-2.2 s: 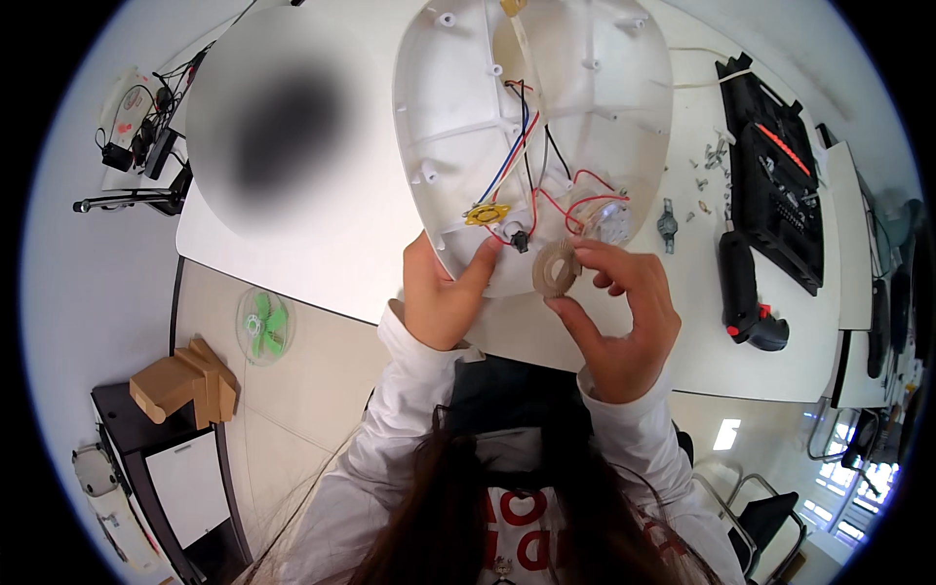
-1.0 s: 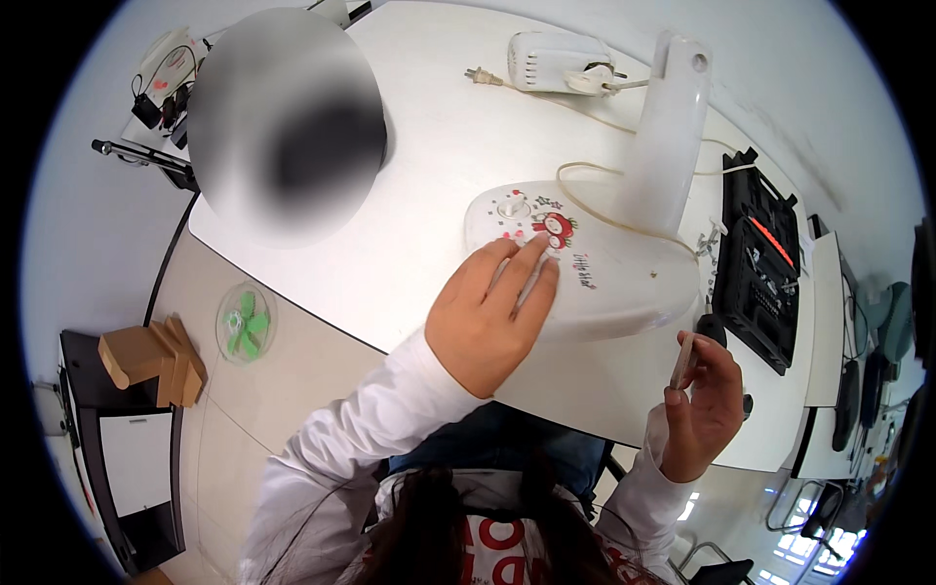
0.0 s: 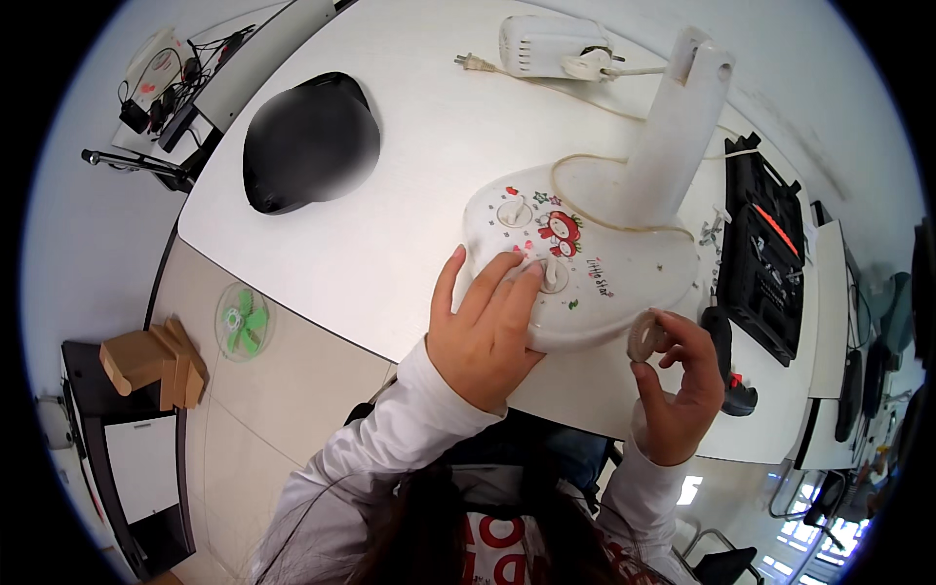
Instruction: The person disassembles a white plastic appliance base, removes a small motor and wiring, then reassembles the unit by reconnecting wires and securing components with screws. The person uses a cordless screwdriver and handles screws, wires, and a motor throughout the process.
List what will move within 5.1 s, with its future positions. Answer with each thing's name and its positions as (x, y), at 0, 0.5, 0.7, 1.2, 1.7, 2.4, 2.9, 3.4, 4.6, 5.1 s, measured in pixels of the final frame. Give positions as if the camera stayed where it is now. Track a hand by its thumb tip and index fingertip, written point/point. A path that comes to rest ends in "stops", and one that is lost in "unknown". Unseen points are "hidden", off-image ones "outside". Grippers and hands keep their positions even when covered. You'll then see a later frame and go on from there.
white plastic fan base with wiring: (585, 256) (589, 239) (582, 157) (553, 171) (553, 188) (585, 194) (586, 191) (585, 193) (587, 188) (599, 193)
brown plastic ring: (643, 336) (621, 340) (604, 345) (582, 349) (586, 334) (556, 304) (553, 306) hidden hidden (595, 338)
small black plastic knob retainer: hidden hidden hidden (462, 230) (488, 268) (533, 284) (537, 287) (535, 289) (527, 277) (549, 281)
left hand: (544, 334)/(542, 268) (483, 274)/(517, 218) (450, 200)/(468, 168) (405, 192)/(421, 178) (428, 238)/(454, 218) (481, 265)/(506, 242) (500, 274)/(508, 253) (507, 276)/(509, 257) (511, 264)/(515, 245) (519, 266)/(528, 261)
right hand: (630, 369)/(661, 321) (611, 365)/(649, 325) (596, 372)/(635, 328) (600, 350)/(591, 344) (601, 341)/(583, 312) (523, 300)/(553, 280) (527, 295)/(557, 291) (531, 298)/(550, 300) (529, 293)/(553, 295) (560, 317)/(585, 315)

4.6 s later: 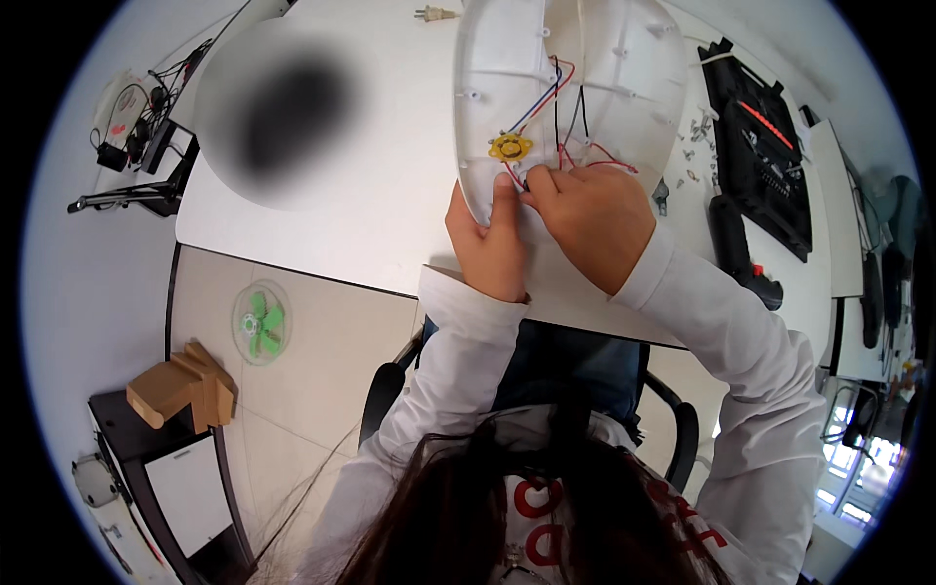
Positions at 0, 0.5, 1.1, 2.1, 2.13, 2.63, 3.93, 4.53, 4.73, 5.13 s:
white plastic fan base with wiring: (567, 91) (581, 95) (583, 92) (602, 113) stops
brown plastic ring: hidden (607, 231) hidden (619, 226) (622, 225) (592, 212) (579, 246) (574, 226) (571, 215) (569, 218)
small black plastic knob retainer: (526, 186) (550, 189) (561, 193) (576, 212) (574, 212) (573, 210) (568, 212) (566, 209) hidden hidden
left hand: (508, 175)/(509, 160) (517, 177)/(526, 175) (528, 179)/(538, 169) (545, 209)/(556, 197) (545, 209)/(555, 196) (542, 210)/(555, 197) (537, 212)/(547, 200) (537, 215)/(541, 187) (538, 216)/(543, 186) (539, 223)/(544, 192)
right hand: (532, 201)/(556, 199) (567, 216)/(592, 210) (556, 199)/(583, 214) (625, 236)/(604, 198) (626, 234)/(605, 197) (589, 221)/(603, 184) (594, 246)/(600, 219) (596, 230)/(585, 198) (593, 223)/(585, 188) (590, 224)/(582, 189)

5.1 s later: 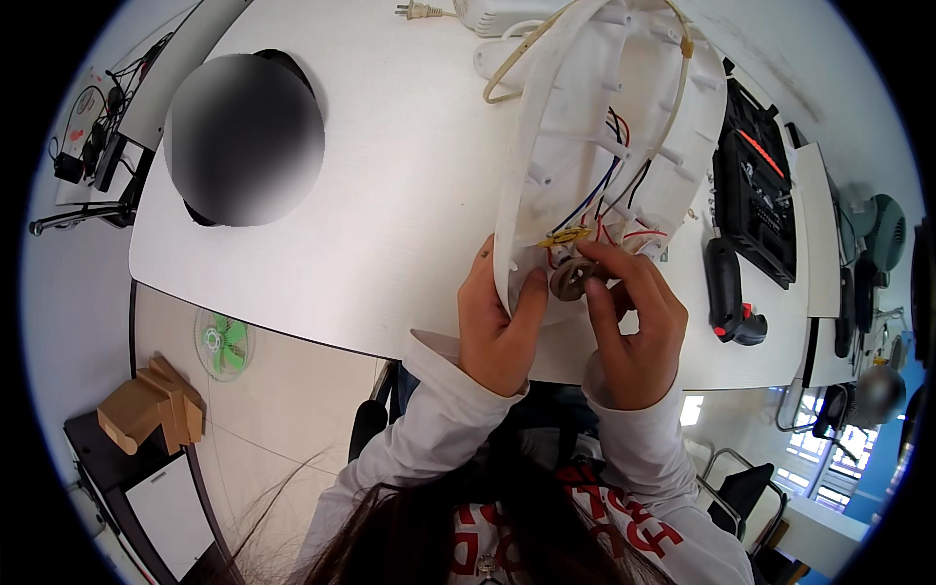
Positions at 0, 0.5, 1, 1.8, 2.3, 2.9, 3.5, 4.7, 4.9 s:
white plastic fan base with wiring: (610, 146) (608, 150) (608, 152) (607, 149) (606, 156) (603, 163) (607, 152) (578, 160) (561, 156)
brown plastic ring: (573, 278) (573, 276) (662, 297) hidden hidden hidden hidden (668, 292) (668, 292)
small black plastic knob retainer: hidden hidden (571, 268) (566, 250) (574, 257) (567, 249) (574, 227) (555, 242) (545, 249)
left hand: (536, 277)/(541, 239) (535, 275)/(540, 238) (536, 278)/(539, 240) (526, 272)/(548, 224) (531, 261)/(545, 224) (541, 244)/(550, 194) (571, 208)/(583, 182) (586, 186)/(607, 179) (559, 173)/(589, 177)
right hand: (595, 283)/(591, 247) (594, 279)/(593, 243) (678, 300)/(674, 279) (586, 268)/(598, 253) (606, 266)/(616, 254) (621, 244)/(619, 227) (618, 235)/(620, 214) (587, 249)/(593, 214) (580, 251)/(584, 215)

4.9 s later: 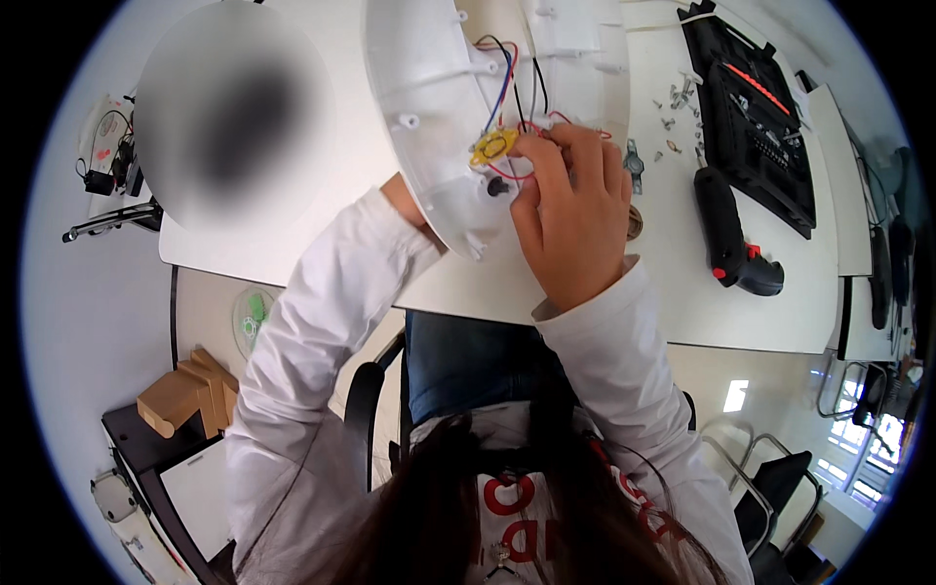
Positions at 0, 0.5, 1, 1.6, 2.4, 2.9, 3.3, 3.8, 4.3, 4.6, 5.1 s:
white plastic fan base with wiring: (497, 95) (524, 83) (529, 81) (494, 68) (484, 87) stops
small black plastic knob retainer: (497, 186) (520, 182) (524, 183) (465, 250) (555, 312) (560, 346) (569, 413) (573, 392) hidden hidden hidden
white plastic control knob: hidden hidden hidden (431, 270) (526, 326) (544, 346) (536, 425) (553, 390) hidden hidden hidden
left hand: (494, 110)/(537, 113) (474, 188)/(507, 153) (476, 192)/(501, 155) (438, 304)/(433, 236) (563, 339)/(523, 290) (562, 343)/(527, 307) (553, 380)/(524, 353) (548, 353)/(536, 346) (508, 413)/(512, 396) (509, 457)/(494, 447) (479, 471)/(442, 424)
right hand: (530, 183)/(518, 142) (566, 205)/(584, 137) (530, 264)/(533, 237) (525, 242)/(517, 217) (548, 304)/(543, 304) (516, 368)/(526, 348) (506, 417)/(527, 373) (524, 413)/(537, 374) (531, 441)/(524, 427) (530, 477)/(531, 465) (574, 443)/(573, 450)

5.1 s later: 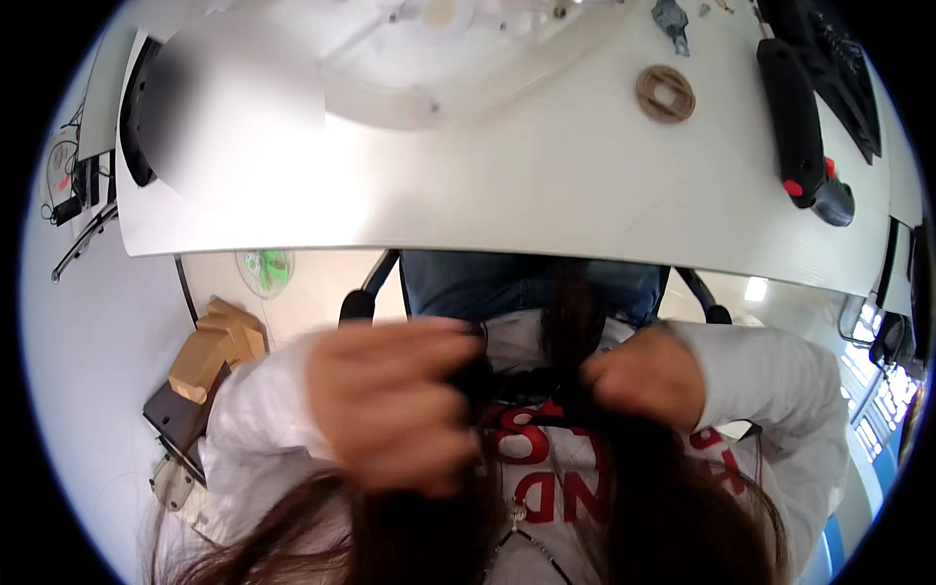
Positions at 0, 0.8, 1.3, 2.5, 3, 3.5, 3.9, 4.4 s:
white plastic fan base with wiring: (439, 37) (439, 37) outside outside outside outside outside outside
brown plastic ring: (665, 94) (665, 94) (665, 94) (665, 94) (661, 100) (579, 87) (490, 64) (520, 57)
small black plastic knob retainer: hidden (629, 214) (579, 136) (486, 156) (569, 134) (654, 119) (603, 88) (619, 86)
white plastic control knob: hidden (450, 308) (317, 59) (445, 31) hidden hidden hidden hidden
left hand: (463, 481)/(413, 419) (477, 331)/(429, 268) (335, 74)/(346, 33) (395, 87)/(415, 34) (394, 70)/(422, 45) (401, 69)/(430, 39) (410, 67)/(439, 32) (412, 61)/(441, 27)
right hand: (591, 411)/(593, 407) (619, 221)/(629, 195) (571, 159)/(581, 127) (499, 164)/(496, 144) (679, 144)/(695, 90) (606, 110)/(596, 89) (526, 68)/(532, 59) (537, 54)/(552, 66)

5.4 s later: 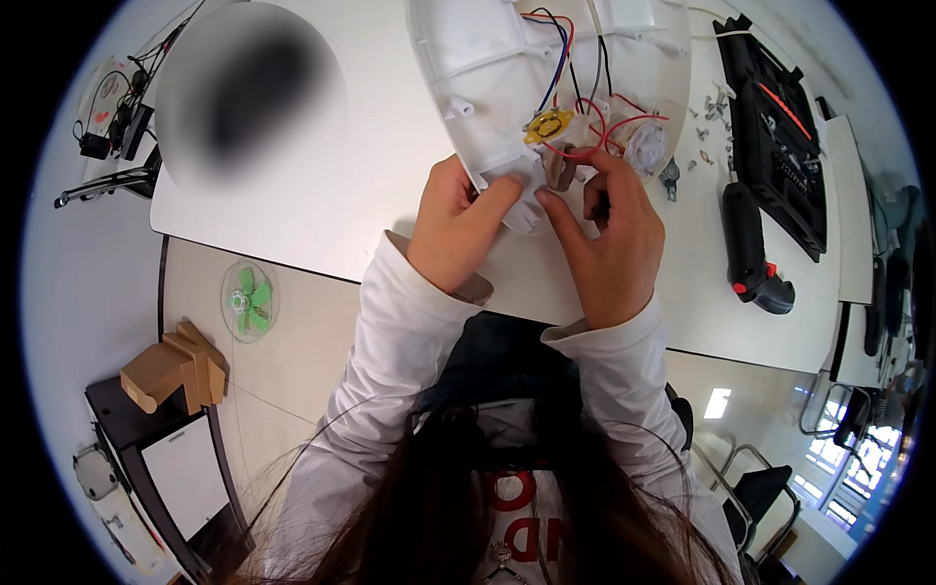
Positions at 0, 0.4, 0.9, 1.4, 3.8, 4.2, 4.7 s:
small black plastic knob retainer: (601, 208) (602, 210) (600, 215) hidden (621, 210) (577, 198) (566, 186)
left hand: (517, 177)/(536, 165) (531, 184)/(541, 169) (557, 192)/(551, 167) (552, 182)/(545, 160) (546, 173)/(537, 161) (543, 177)/(534, 161) (541, 186)/(535, 163)
right hand: (554, 197)/(582, 166) (553, 194)/(578, 169) (563, 198)/(580, 177) (568, 206)/(585, 162) (604, 220)/(609, 187) (568, 213)/(592, 199) (564, 204)/(589, 188)

